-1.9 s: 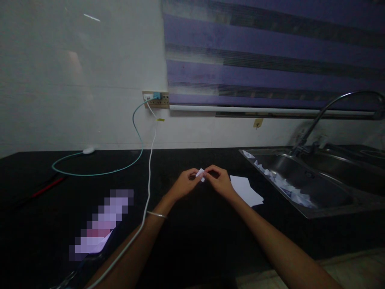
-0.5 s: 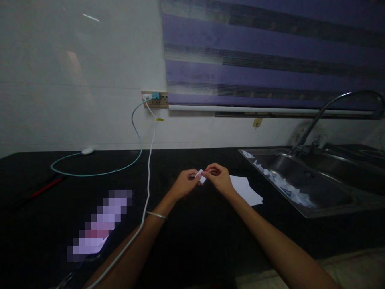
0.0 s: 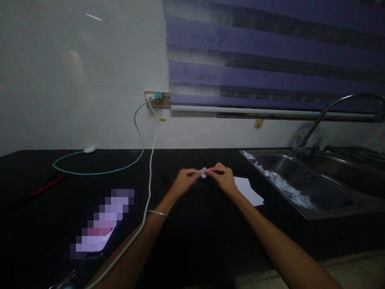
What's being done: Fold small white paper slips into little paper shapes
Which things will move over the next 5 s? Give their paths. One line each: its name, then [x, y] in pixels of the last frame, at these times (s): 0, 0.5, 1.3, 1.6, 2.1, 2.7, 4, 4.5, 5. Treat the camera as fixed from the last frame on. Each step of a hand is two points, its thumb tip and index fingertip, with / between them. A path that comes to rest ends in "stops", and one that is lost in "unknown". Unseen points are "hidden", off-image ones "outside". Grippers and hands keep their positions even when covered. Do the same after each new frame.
left hand: [203, 171]/[201, 179] [200, 170]/[202, 174] [201, 173]/[203, 172] [200, 171]/[202, 171] [202, 172]/[204, 187] [205, 178]/[204, 188] [203, 174]/[204, 187] [203, 179]/[203, 186] [200, 177]/[201, 185]
right hand: [206, 171]/[207, 172] [207, 171]/[205, 168] [206, 173]/[205, 170] [207, 173]/[205, 169] [203, 179]/[203, 170] [205, 174]/[204, 174] [204, 175]/[204, 173] [204, 175]/[205, 174] [202, 178]/[203, 180]

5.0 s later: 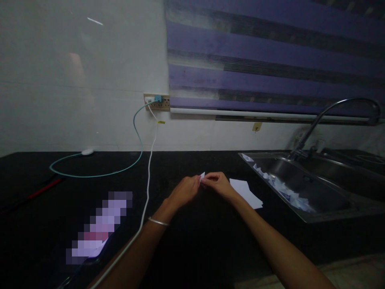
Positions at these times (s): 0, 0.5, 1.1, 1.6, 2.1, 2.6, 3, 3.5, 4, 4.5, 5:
small folded white paper: [202, 177] [203, 173] [200, 178] [201, 179] [198, 183] [198, 185] [198, 185] [197, 186] [199, 186] [199, 185] [200, 183]

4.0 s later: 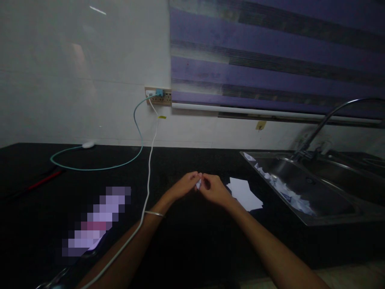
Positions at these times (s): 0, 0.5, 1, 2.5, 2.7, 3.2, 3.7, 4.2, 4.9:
small folded white paper: [199, 184] [199, 183] [200, 181] [198, 179] [199, 175] [197, 176] [197, 179] stops
left hand: [202, 174]/[200, 184] [202, 174]/[199, 184] [203, 175]/[201, 183] [203, 181]/[198, 194] [203, 177]/[201, 186] [198, 170]/[200, 184] [195, 169]/[196, 193] [198, 171]/[199, 190] [197, 175]/[200, 189]
right hand: [200, 185]/[203, 188] [201, 184]/[199, 188] [199, 182]/[197, 186] [201, 178]/[201, 181] [203, 175]/[202, 178] [203, 175]/[201, 172] [200, 178]/[199, 176] [200, 177]/[200, 177] [200, 180]/[203, 178]

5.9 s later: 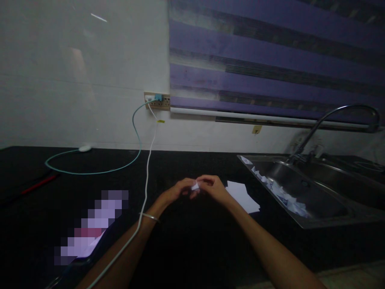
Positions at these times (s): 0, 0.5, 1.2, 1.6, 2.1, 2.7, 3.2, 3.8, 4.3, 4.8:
small folded white paper: [196, 186] [195, 184] [197, 179] [196, 181] [197, 182] [198, 183] [201, 177] [201, 180] stops
right hand: [197, 184]/[195, 183] [197, 184]/[195, 181] [199, 180]/[198, 178] [200, 180]/[200, 180] [200, 182]/[201, 183] [200, 180]/[200, 183] [203, 176]/[203, 178] [202, 181]/[202, 180] [200, 180]/[200, 182] [198, 183]/[201, 187]

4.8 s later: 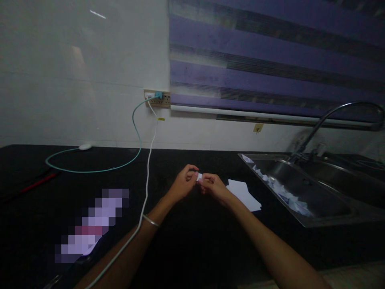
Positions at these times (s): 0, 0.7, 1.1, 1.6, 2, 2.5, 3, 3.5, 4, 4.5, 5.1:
left hand: [198, 174]/[198, 172] [199, 174]/[198, 181] [198, 176]/[197, 178] [198, 175]/[197, 180] [198, 172]/[197, 177] [193, 166]/[192, 172] [196, 169]/[198, 178] [196, 170]/[198, 179] [200, 175]/[200, 182] [200, 177]/[200, 188] [199, 175]/[199, 185]
right hand: [198, 181]/[202, 185] [201, 176]/[202, 177] [200, 179]/[201, 181] [200, 177]/[201, 180] [202, 174]/[202, 177] [203, 174]/[204, 176] [201, 177]/[202, 179] [201, 178]/[201, 180] [202, 181]/[200, 182] [202, 182]/[200, 182] [202, 177]/[203, 180]

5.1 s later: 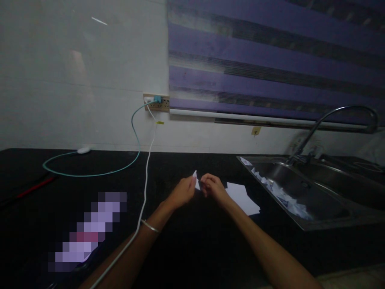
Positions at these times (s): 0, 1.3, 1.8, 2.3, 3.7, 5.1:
small folded white paper: [196, 181] [200, 182] [203, 184] [205, 187] [211, 176] [223, 166]
left hand: [197, 179]/[198, 188] [197, 176]/[198, 181] [200, 181]/[199, 185] [202, 187]/[200, 183] [202, 182]/[200, 187] [202, 187]/[201, 192]
right hand: [201, 180]/[201, 183] [201, 185]/[198, 181] [203, 186]/[200, 179] [201, 188]/[200, 181] [216, 175]/[212, 177] [231, 197]/[233, 190]

